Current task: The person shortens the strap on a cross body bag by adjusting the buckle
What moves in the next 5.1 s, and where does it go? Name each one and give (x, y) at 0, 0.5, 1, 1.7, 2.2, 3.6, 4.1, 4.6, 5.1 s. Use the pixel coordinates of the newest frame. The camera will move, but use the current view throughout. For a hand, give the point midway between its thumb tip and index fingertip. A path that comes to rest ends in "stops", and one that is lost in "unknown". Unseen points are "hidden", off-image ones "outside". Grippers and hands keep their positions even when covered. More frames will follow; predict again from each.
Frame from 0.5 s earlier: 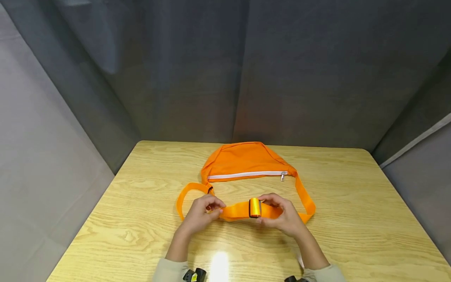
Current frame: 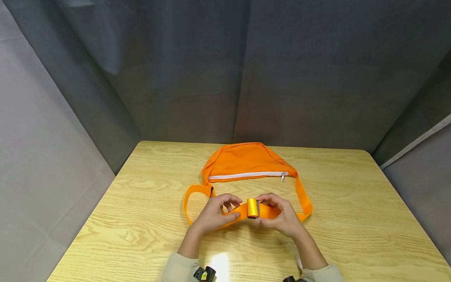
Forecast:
left hand: (247, 207) (244, 207) (238, 209) (245, 207) (234, 205) (253, 212) stops

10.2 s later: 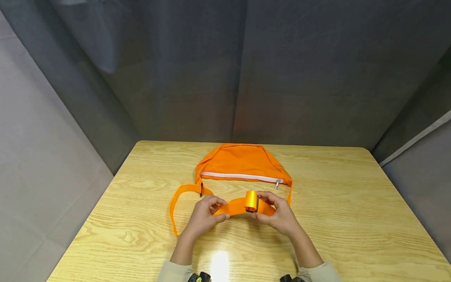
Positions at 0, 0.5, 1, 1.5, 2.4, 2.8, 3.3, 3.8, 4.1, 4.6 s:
left hand: (234, 208) (226, 207) (219, 206) (239, 207) (232, 206) (247, 203) (240, 204) (249, 205) (251, 202) (240, 202)

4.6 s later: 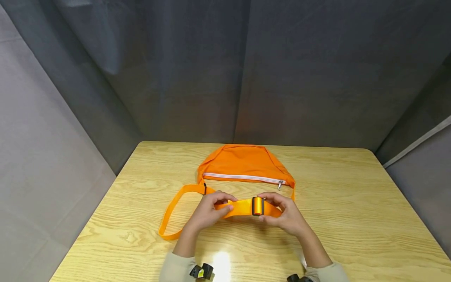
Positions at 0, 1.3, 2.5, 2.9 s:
left hand: (241, 203) (254, 207) (251, 203) unknown

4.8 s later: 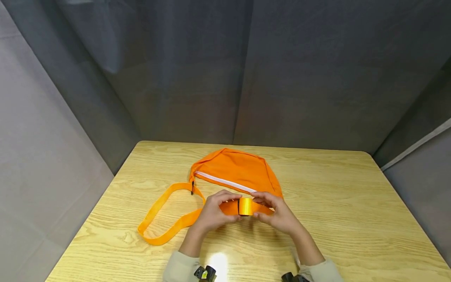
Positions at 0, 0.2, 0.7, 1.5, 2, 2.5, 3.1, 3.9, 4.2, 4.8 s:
left hand: (248, 206) (247, 206) (248, 206) (241, 207) (237, 205) (240, 206) (244, 207) (228, 206) (239, 205) (237, 203)

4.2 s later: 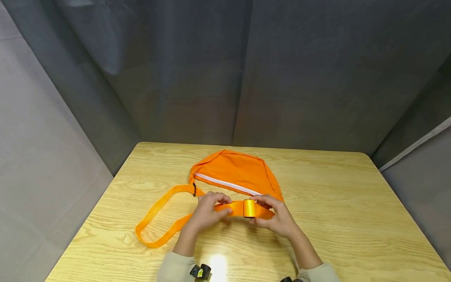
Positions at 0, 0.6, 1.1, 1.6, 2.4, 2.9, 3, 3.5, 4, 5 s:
left hand: (239, 205) (237, 204) (237, 205) (243, 203) (228, 202) (234, 206) (240, 207) (253, 209) (247, 209) (246, 209)
right hand: (257, 208) (258, 208) (258, 208) (258, 208) (258, 209) (259, 209) (259, 209) (257, 209) (270, 207) (266, 208)

